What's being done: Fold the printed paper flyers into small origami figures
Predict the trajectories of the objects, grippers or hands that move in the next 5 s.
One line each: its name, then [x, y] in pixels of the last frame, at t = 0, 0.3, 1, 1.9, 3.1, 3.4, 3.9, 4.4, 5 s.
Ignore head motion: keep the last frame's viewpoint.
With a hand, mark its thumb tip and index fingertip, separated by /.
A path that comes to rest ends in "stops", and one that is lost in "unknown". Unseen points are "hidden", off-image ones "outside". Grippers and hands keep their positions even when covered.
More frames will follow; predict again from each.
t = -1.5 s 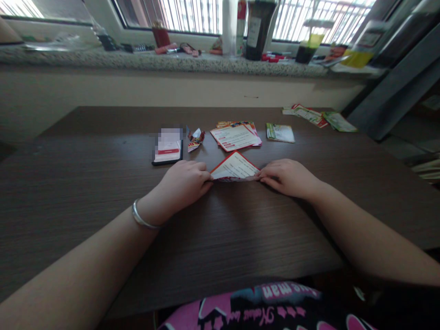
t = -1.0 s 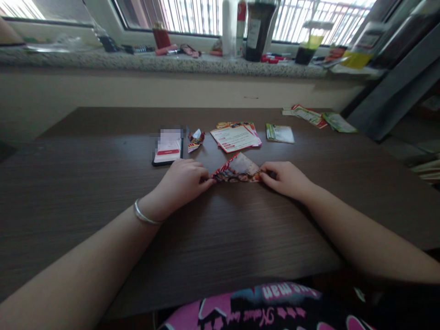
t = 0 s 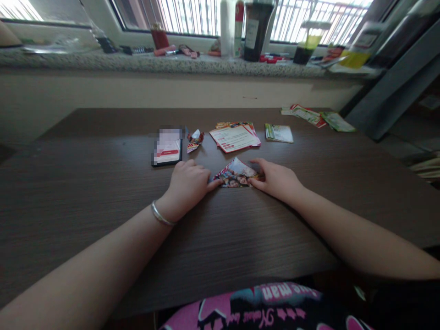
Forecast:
left hand: [223, 182]/[205, 183] [219, 181]/[203, 183] [215, 174]/[208, 171] [216, 184]/[218, 185] [226, 194]/[235, 190] [226, 194]/[228, 191] [233, 208]/[225, 195] [229, 184]/[223, 191] [225, 183]/[220, 188]
right hand: [249, 180]/[251, 162] [257, 178]/[250, 165] [256, 178]/[250, 159] [253, 181]/[249, 182] [246, 194]/[240, 190] [246, 192]/[243, 192] [246, 189]/[245, 190] [245, 191]/[243, 191] [245, 191]/[241, 190]

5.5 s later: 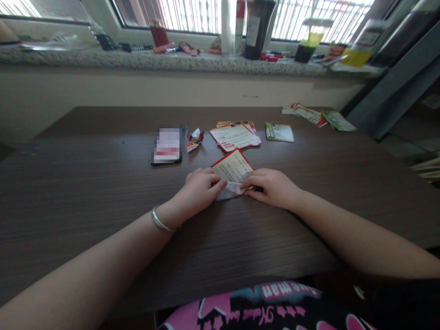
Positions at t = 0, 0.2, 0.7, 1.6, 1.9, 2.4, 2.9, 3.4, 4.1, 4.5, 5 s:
left hand: [227, 182]/[220, 192] [228, 186]/[222, 195] [235, 195]/[226, 201] [223, 184]/[218, 186] [220, 181]/[215, 185] [225, 185]/[221, 180] [228, 188]/[230, 185] [223, 191]/[227, 183] [224, 190]/[224, 185] [223, 189]/[221, 185] [219, 189]/[224, 181]
right hand: [247, 193]/[243, 190] [247, 194]/[245, 190] [249, 193]/[246, 191] [248, 193]/[243, 190] [247, 191]/[242, 188] [246, 184]/[241, 182] [246, 182]/[239, 179] [248, 182]/[241, 181] [246, 182]/[239, 179] [246, 180]/[237, 178] [246, 186]/[240, 183]

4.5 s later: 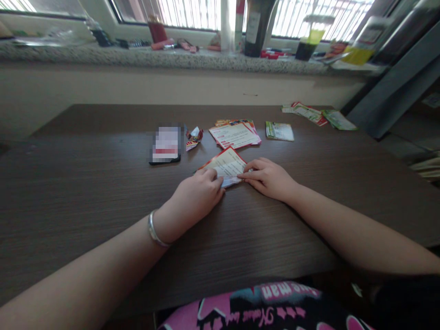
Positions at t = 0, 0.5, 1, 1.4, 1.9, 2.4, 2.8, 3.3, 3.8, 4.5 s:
left hand: [223, 189]/[221, 184] [219, 188]/[224, 181] [220, 188]/[227, 180] [224, 193]/[232, 181] [225, 194]/[234, 181] [224, 194]/[236, 182] stops
right hand: [246, 180]/[237, 178] [246, 185]/[240, 182] [246, 185]/[243, 184] [247, 185]/[245, 184] [252, 185]/[253, 186] [257, 185]/[256, 187] [259, 186]/[258, 188] [266, 185]/[265, 188] [259, 180]/[256, 182] [250, 191]/[242, 187]

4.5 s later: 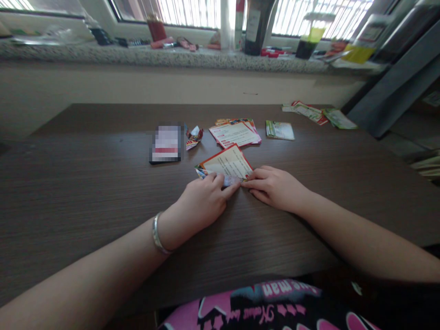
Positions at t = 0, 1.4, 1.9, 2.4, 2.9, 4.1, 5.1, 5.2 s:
left hand: [225, 196]/[238, 183] [225, 198]/[238, 184] [231, 197]/[241, 182] [230, 194]/[242, 182] [216, 193]/[229, 184] [226, 194]/[238, 185] [210, 188]/[218, 192] [209, 188]/[216, 193]
right hand: [251, 190]/[242, 187] [269, 186]/[265, 189] [254, 190]/[245, 186] [251, 190]/[245, 187] [253, 191]/[247, 188] [251, 190]/[238, 185] [273, 182]/[267, 190] [274, 181]/[269, 190]

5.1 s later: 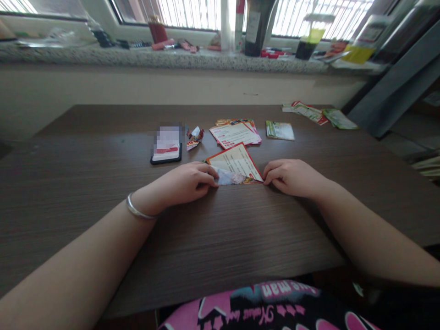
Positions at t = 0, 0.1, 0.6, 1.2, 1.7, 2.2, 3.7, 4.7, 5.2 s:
red-bordered printed paper flyer: [234, 167] [235, 167] [239, 180] [238, 186] [237, 182] [235, 180] [248, 171] [255, 170] [253, 169]
left hand: [209, 185]/[218, 189] [209, 185]/[215, 190] [224, 193]/[227, 187] [228, 195]/[240, 183] [231, 201]/[237, 184] [231, 207]/[231, 178] [231, 202]/[239, 179] [230, 206]/[242, 182] [230, 204]/[246, 187]
right hand: [273, 179]/[266, 187] [273, 179]/[269, 187] [266, 171]/[252, 171] [257, 182]/[247, 179] [257, 181]/[246, 177] [254, 196]/[244, 183] [256, 176]/[262, 181] [262, 170]/[269, 174] [256, 172]/[255, 167]

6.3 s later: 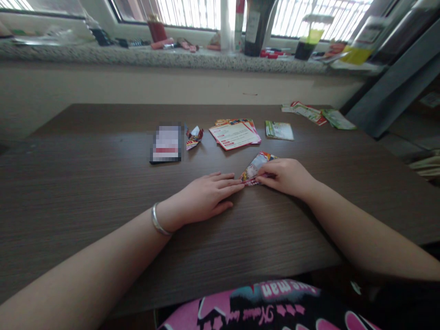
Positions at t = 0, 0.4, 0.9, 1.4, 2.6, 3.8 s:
left hand: [231, 204]/[246, 187] [233, 203]/[246, 184] [234, 203]/[244, 186] [234, 201]/[243, 184] [236, 197]/[243, 185] [227, 192]/[230, 191]
right hand: [257, 179]/[260, 179] [252, 175]/[255, 176] [251, 173]/[257, 173] [254, 173]/[260, 174] [246, 177]/[252, 179] [246, 176]/[252, 179]

